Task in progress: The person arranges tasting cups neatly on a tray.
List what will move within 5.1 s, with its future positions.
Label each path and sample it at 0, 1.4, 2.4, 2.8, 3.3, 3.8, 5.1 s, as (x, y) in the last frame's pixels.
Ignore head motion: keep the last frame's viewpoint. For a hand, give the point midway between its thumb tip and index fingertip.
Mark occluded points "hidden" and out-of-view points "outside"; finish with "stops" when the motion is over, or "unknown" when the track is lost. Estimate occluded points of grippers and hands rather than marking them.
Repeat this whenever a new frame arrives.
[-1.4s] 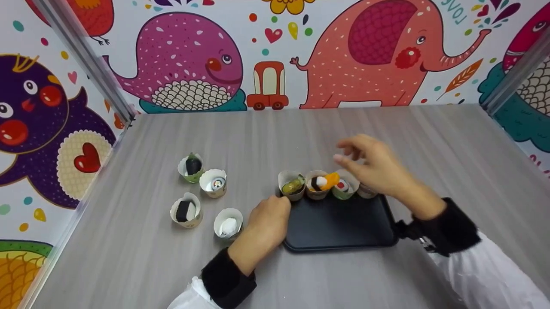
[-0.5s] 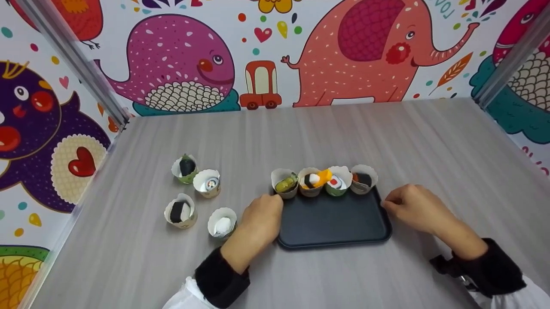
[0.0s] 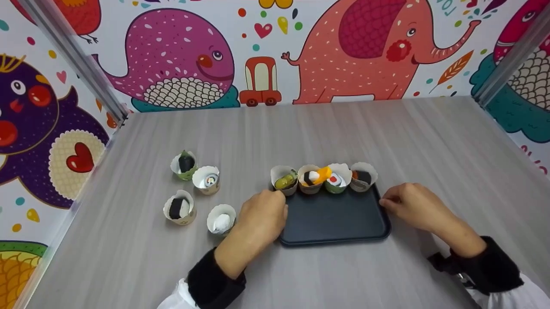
paper cup with white dumpling: (221, 221) (224, 221) (258, 211) (292, 208) (326, 205) (348, 202) (377, 212)
left hand: (281, 212) (227, 224) (262, 212) (295, 210) (328, 206) (350, 206) (375, 218)

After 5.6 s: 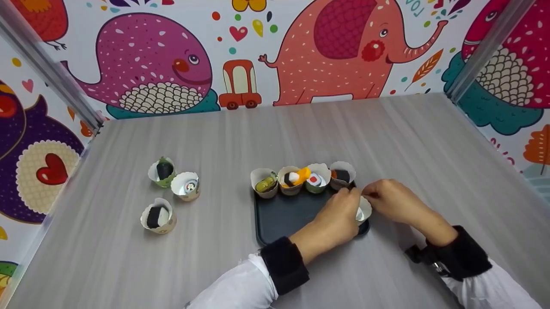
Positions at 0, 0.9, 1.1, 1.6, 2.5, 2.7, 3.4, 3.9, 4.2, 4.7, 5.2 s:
paper cup with seaweed-banded rice ball: (158, 217) (158, 217) (158, 217) (158, 217) (158, 217) (160, 216) (160, 212) (166, 210) (180, 208) (215, 206) (258, 200)
left hand: (357, 216) (330, 222) (321, 227) (264, 227) (167, 215) (164, 216) (166, 220) (172, 217) (184, 213) (222, 211) (264, 205)

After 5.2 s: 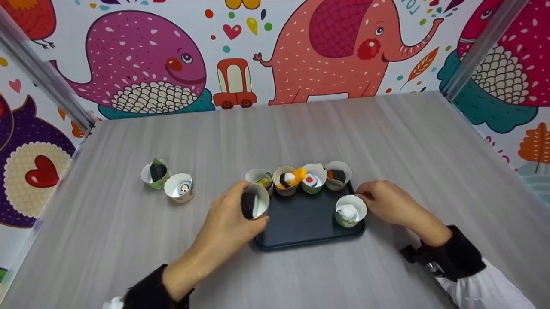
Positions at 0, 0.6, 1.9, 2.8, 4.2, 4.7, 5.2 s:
paper cup with seaweed-banded rice ball: (253, 203) (290, 204) (323, 207) stops
left hand: (260, 207) (295, 209) (324, 215) (324, 219) (263, 199) (204, 190) (181, 188)

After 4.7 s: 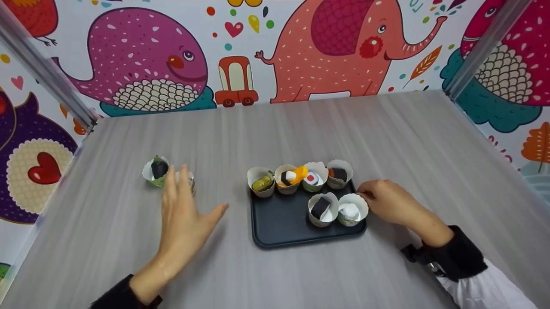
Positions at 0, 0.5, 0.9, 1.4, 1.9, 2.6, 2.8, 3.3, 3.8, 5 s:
paper cup with multicolored sushi roll: (185, 184) (185, 184) (181, 184) (183, 184) (184, 180) (195, 179) (202, 180) (233, 185) (257, 191) (295, 210)
left hand: (205, 187) (182, 185) (181, 187) (185, 188) (186, 186) (198, 183) (208, 183) (238, 188) (263, 193) (298, 214)

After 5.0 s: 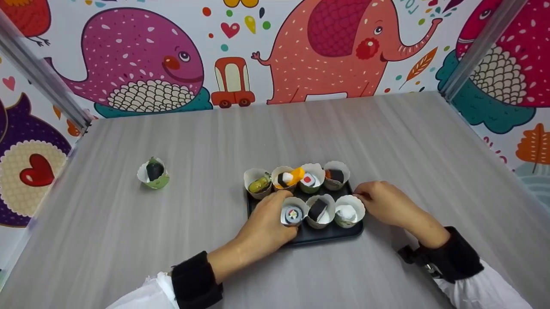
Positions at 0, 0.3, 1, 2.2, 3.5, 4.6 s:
left hand: (294, 216) (295, 216) (292, 219) (256, 210) (164, 173) (156, 175)

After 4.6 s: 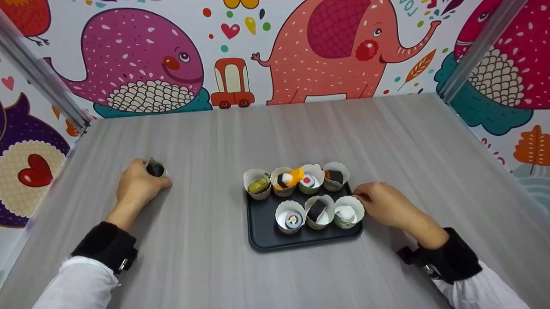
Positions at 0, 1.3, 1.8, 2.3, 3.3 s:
green paper cup with dark hand roll: (153, 172) (188, 173) (219, 189) (241, 200) (261, 215)
left hand: (156, 175) (193, 174) (225, 190) (248, 202) (265, 218)

